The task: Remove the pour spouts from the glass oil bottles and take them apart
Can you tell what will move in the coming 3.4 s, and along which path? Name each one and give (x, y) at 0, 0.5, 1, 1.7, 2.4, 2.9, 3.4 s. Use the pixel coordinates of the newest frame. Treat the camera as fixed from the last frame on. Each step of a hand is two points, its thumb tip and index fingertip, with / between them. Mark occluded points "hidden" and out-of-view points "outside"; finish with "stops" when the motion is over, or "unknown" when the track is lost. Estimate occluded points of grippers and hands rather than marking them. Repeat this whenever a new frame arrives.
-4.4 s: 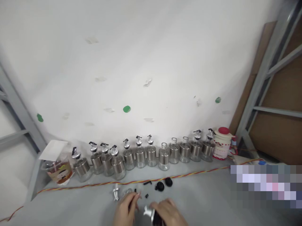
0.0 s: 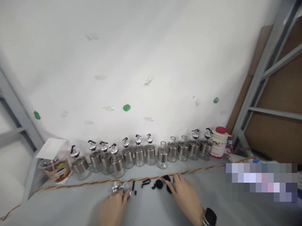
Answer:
silver pour spout: (150, 139) (150, 139) (151, 140) (151, 140) (150, 201) (151, 208) (151, 207)
left hand: (127, 192)/(126, 197) (126, 189)/(123, 197) (126, 189)/(125, 196) (127, 190)/(124, 197) (148, 212)/(145, 206) unknown
right hand: (168, 181)/(172, 183) (149, 143)/(152, 138) (151, 142)/(152, 140) (151, 142)/(151, 138) (158, 210)/(149, 190) (158, 214)/(145, 199) (151, 209)/(148, 197)

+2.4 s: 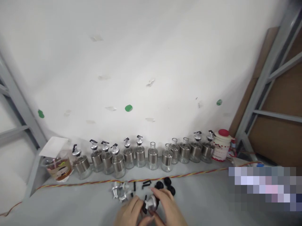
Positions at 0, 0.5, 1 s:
silver pour spout: (151, 203) (151, 210) (151, 209)
right hand: (158, 212)/(149, 191) (158, 216)/(145, 200) (152, 210)/(148, 199)

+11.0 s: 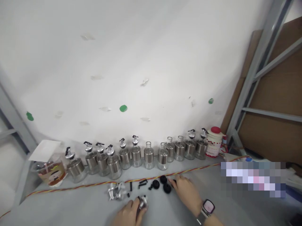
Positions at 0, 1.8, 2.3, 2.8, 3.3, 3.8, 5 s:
silver pour spout: (142, 202) hidden hidden hidden hidden hidden (134, 195)
glass oil bottle with steel sleeve: (136, 156) hidden hidden (117, 199) (131, 198) (132, 196) (136, 158)
silver pour spout: (135, 141) (100, 196) (99, 204) (116, 178) (124, 168) (129, 178) (137, 163)
black spout lever: (135, 136) (95, 194) (94, 203) (114, 175) (125, 161) (127, 169) (133, 164)
right hand: (172, 179)/(176, 182) (106, 192)/(103, 187) (100, 206)/(103, 198) (106, 193)/(110, 174) (118, 177)/(117, 172) (124, 188)/(120, 182) (136, 168)/(135, 159)

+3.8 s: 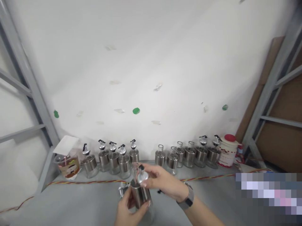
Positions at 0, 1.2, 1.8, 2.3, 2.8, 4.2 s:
glass oil bottle with steel sleeve: (142, 196) (146, 159) stops
silver pour spout: (143, 176) (147, 165) (157, 209) (156, 204) (168, 190) (156, 222)
black spout collar: hidden hidden (164, 210) (169, 201) (174, 192) (163, 225)
black spout lever: (141, 168) (143, 165) (153, 206) (156, 200) (162, 188) hidden
left hand: (148, 201)/(141, 189) (137, 191)/(135, 178) unknown
right hand: (142, 184)/(137, 179) (148, 168)/(146, 159) (165, 215)/(154, 199) (163, 207)/(158, 193) (170, 193)/(166, 186) (159, 225)/(154, 212)

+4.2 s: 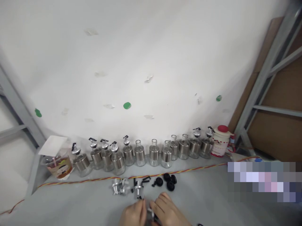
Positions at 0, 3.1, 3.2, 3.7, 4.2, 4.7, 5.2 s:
silver pour spout: (151, 214) (150, 204) (150, 202) (133, 208) (134, 195) (142, 195) (141, 192)
black spout collar: (156, 217) (155, 204) (155, 202) (161, 193) (157, 197) (159, 200) (155, 188)
right hand: (152, 218)/(148, 206) (154, 192)/(156, 207) (154, 192)/(157, 206) (159, 188)/(162, 195) (155, 199)/(157, 195) (161, 204)/(162, 207) (159, 196)/(157, 197)

